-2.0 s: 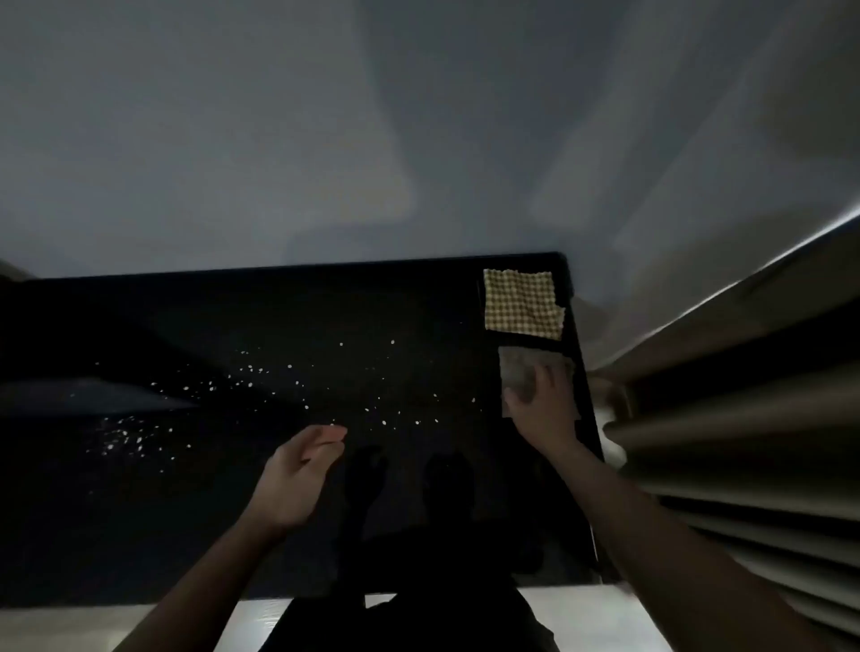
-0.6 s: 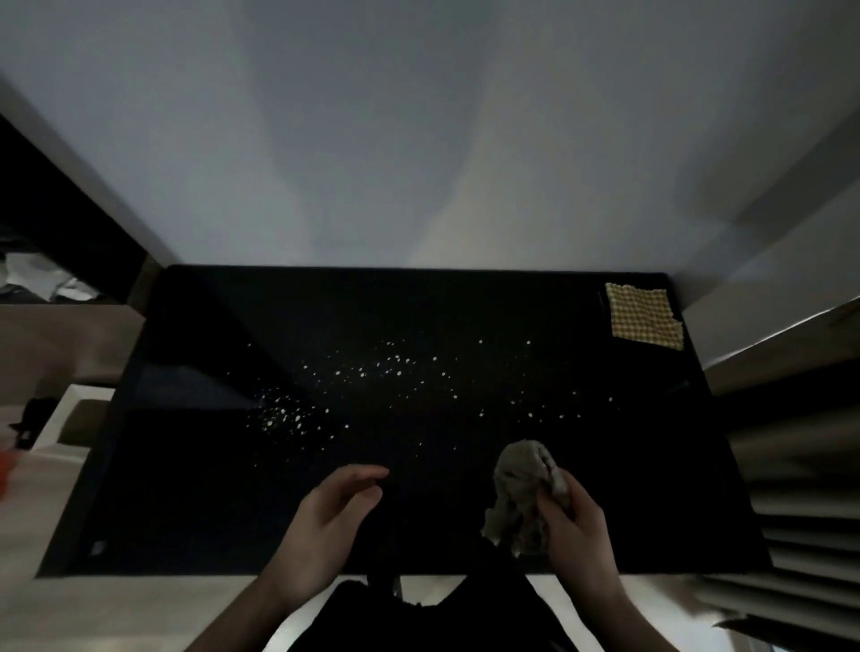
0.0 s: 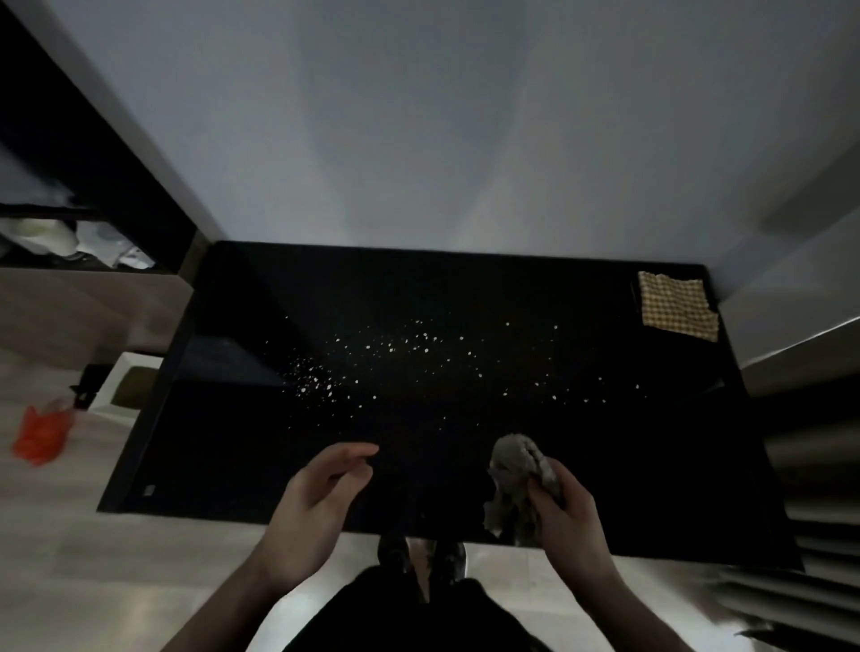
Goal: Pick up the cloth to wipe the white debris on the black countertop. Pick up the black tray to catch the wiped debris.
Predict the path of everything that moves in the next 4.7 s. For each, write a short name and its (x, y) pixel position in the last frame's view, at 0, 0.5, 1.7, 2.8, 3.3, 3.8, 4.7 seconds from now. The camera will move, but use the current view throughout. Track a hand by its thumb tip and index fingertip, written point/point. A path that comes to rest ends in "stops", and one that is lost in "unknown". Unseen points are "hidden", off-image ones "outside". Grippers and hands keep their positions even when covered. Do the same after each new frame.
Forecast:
grey wiping cloth: (517, 487) (422, 459) (162, 467) (184, 347) (185, 348) (197, 351) (154, 445)
black square tray: hidden hidden (183, 396) (183, 396) (201, 400) (169, 431) (53, 547)
left hand: (364, 468)/(381, 451) (262, 470)/(279, 450) outside/(17, 480) (184, 419)/(181, 432) (214, 433)/(216, 434) (140, 462)/(146, 464) outside
right hand: (530, 483)/(514, 468) (434, 453)/(419, 436) (178, 468)/(162, 447) (164, 357)/(196, 333) (171, 363)/(190, 335) (181, 360)/(200, 338) (163, 463)/(163, 433)

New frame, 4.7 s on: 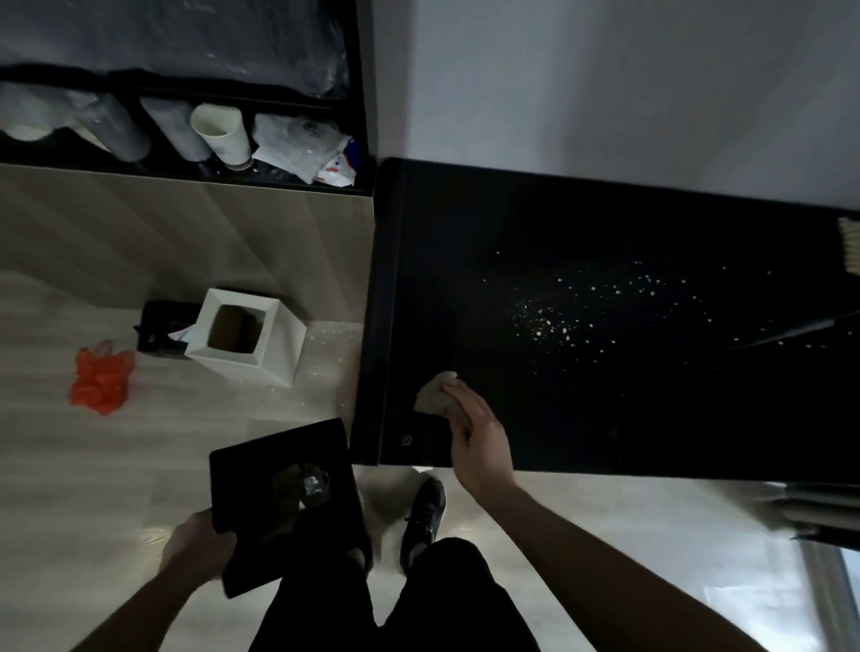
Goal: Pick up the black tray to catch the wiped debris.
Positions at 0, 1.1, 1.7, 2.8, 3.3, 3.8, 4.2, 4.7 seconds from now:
grey wiping cloth: (438, 395) (540, 403) (529, 352) (605, 350) (491, 492) (577, 316) (524, 393) (504, 451)
black square tray: (288, 504) (389, 551) (489, 527) (492, 518) (486, 533) (485, 519) (487, 517) (483, 523)
left hand: (219, 539)/(228, 533) (325, 573)/(328, 573) (427, 553)/(433, 549) (429, 530)/(436, 530) (423, 546)/(433, 546) (423, 547)/(428, 544) (428, 545)/(430, 542) (427, 549)/(429, 553)
right hand: (455, 415)/(446, 383) (554, 426)/(553, 389) (530, 375)/(519, 346) (605, 370)/(593, 345) (519, 511)/(489, 477) (595, 333)/(577, 309) (542, 416)/(524, 396) (535, 463)/(506, 438)

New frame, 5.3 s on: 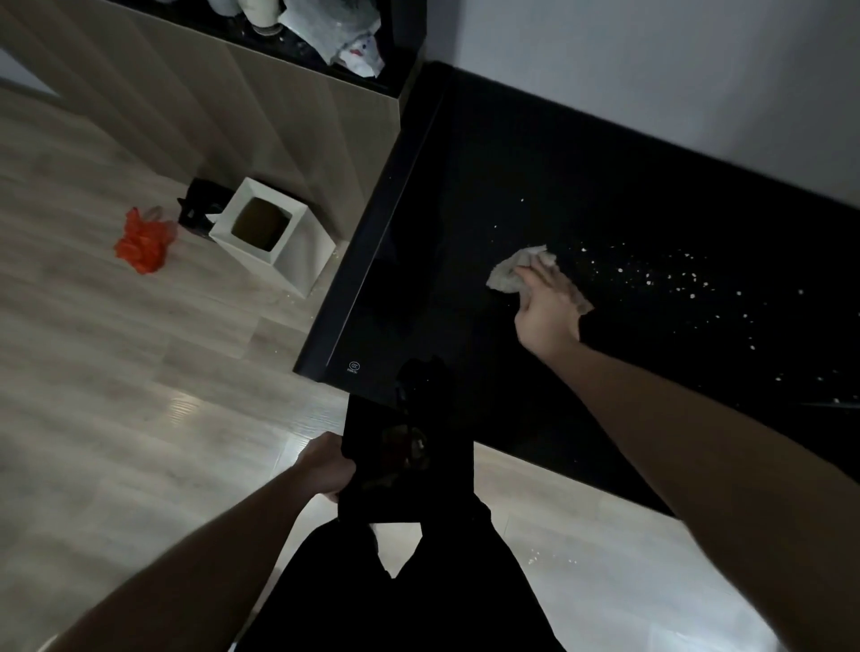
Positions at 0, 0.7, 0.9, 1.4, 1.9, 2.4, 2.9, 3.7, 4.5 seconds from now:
grey wiping cloth: (528, 274) (454, 355) (506, 257) (515, 200) (405, 415) (544, 198) (540, 187) (444, 452) (617, 337)
black square tray: (407, 460) (409, 468) (407, 463) (402, 454) (396, 470) (403, 454) (407, 449) (411, 477) (437, 479)
left hand: (340, 467)/(350, 467) (342, 474)/(351, 477) (339, 470)/(349, 474) (339, 463)/(348, 464) (337, 467)/(345, 469) (342, 461)/(348, 465) (350, 456)/(353, 455) (357, 461)/(370, 463) (377, 476)/(375, 481)
right hand: (529, 306)/(519, 274) (475, 370)/(454, 341) (528, 287)/(511, 251) (509, 225)/(504, 196) (425, 433)/(401, 406) (556, 212)/(548, 183) (538, 216)/(536, 184) (473, 474)/(447, 440) (636, 358)/(629, 321)

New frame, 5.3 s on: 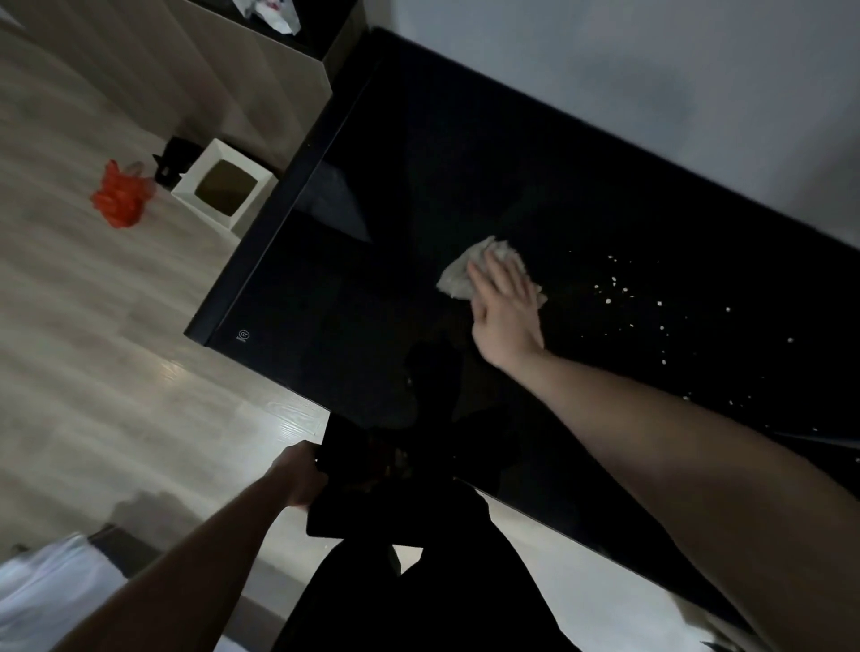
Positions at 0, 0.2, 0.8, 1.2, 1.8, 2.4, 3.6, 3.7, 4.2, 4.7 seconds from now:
grey wiping cloth: (481, 270) (428, 367) (507, 380) (484, 403) (548, 458) (539, 465) (566, 323) (541, 368) (523, 443) (633, 240)
black square tray: (384, 484) (383, 481) (376, 505) (370, 497) (409, 516) (446, 521) (460, 519) (459, 518) (456, 524) (462, 516)
left hand: (319, 478)/(326, 477) (323, 480)/(327, 479) (313, 502)/(321, 502) (296, 495)/(312, 500) (337, 519)/(347, 521) (387, 533)/(388, 527) (394, 536)/(401, 526) (395, 534)/(399, 527) (396, 527)/(396, 523) (398, 526)/(407, 521)
right hand: (481, 300)/(474, 266) (437, 394)/(419, 361) (531, 407)/(521, 367) (481, 438)/(483, 400) (562, 494)/(558, 449) (543, 505)/(521, 468) (565, 356)/(556, 321) (541, 403)/(527, 370) (550, 469)/(528, 431) (656, 257)/(644, 224)

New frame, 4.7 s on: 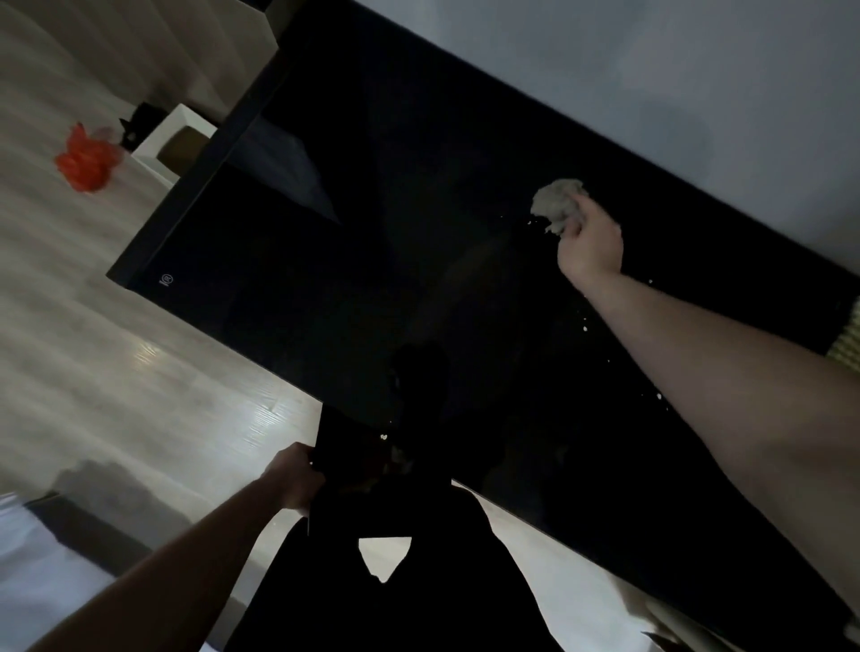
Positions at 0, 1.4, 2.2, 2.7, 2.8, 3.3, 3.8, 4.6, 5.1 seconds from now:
grey wiping cloth: (558, 206) (632, 294) (430, 427) (440, 399) (429, 447) (490, 464) (662, 274) (481, 451) (556, 531)
black square tray: (383, 475) (404, 492) (401, 492) (398, 501) (392, 507) (389, 503) (419, 508) (438, 524) (452, 542)
left hand: (315, 479)/(327, 477) (330, 505)/(341, 494) (329, 508)/(340, 501) (329, 515)/(339, 508) (329, 515)/(336, 508) (321, 512)/(325, 509) (349, 509)/(357, 502) (379, 528)/(385, 525) (388, 550)/(388, 548)
right hand: (577, 223)/(569, 191) (637, 321)/(633, 283) (459, 450)/(433, 419) (452, 428)/(429, 400) (442, 477)/(415, 448) (515, 490)/(498, 450) (670, 293)/(678, 259) (502, 483)/(475, 438) (573, 571)/(568, 514)

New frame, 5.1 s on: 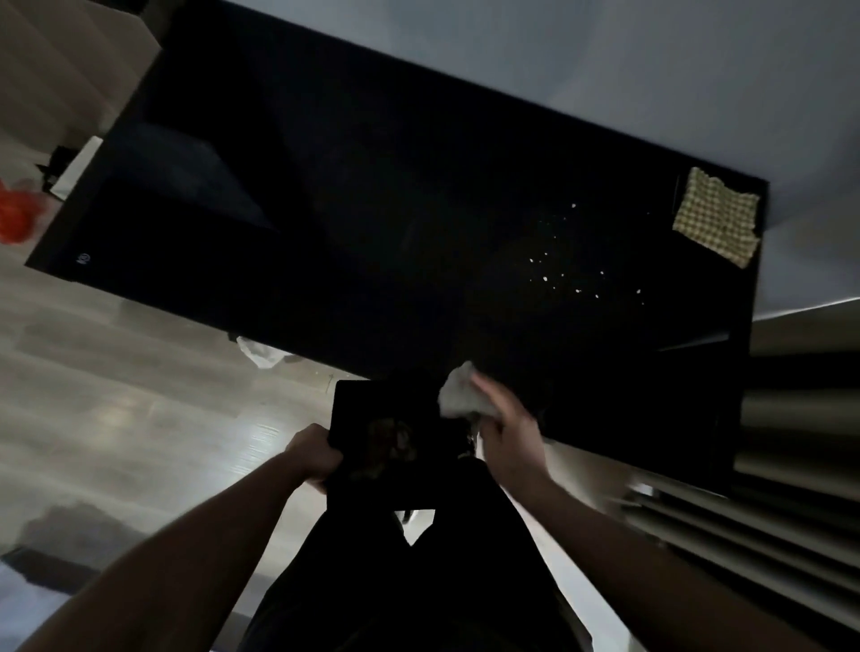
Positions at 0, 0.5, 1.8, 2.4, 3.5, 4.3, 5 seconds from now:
grey wiping cloth: (465, 393) (579, 256) (589, 211) (513, 271) (658, 271) (487, 392) (631, 203)
black square tray: (394, 445) (413, 449) (444, 453) (442, 449) (451, 454) (439, 456) (440, 440)
left hand: (333, 458)/(337, 463) (357, 465)/(360, 470) (382, 465)/(392, 460) (382, 458)/(390, 454) (393, 455)/(398, 454) (394, 450)/(395, 453) (381, 444)/(388, 442)
right hand: (486, 423)/(471, 374) (592, 275)/(595, 241) (602, 236)/(599, 198) (520, 304)/(513, 262) (659, 301)/(661, 268) (510, 417)/(494, 371) (632, 230)/(643, 196)

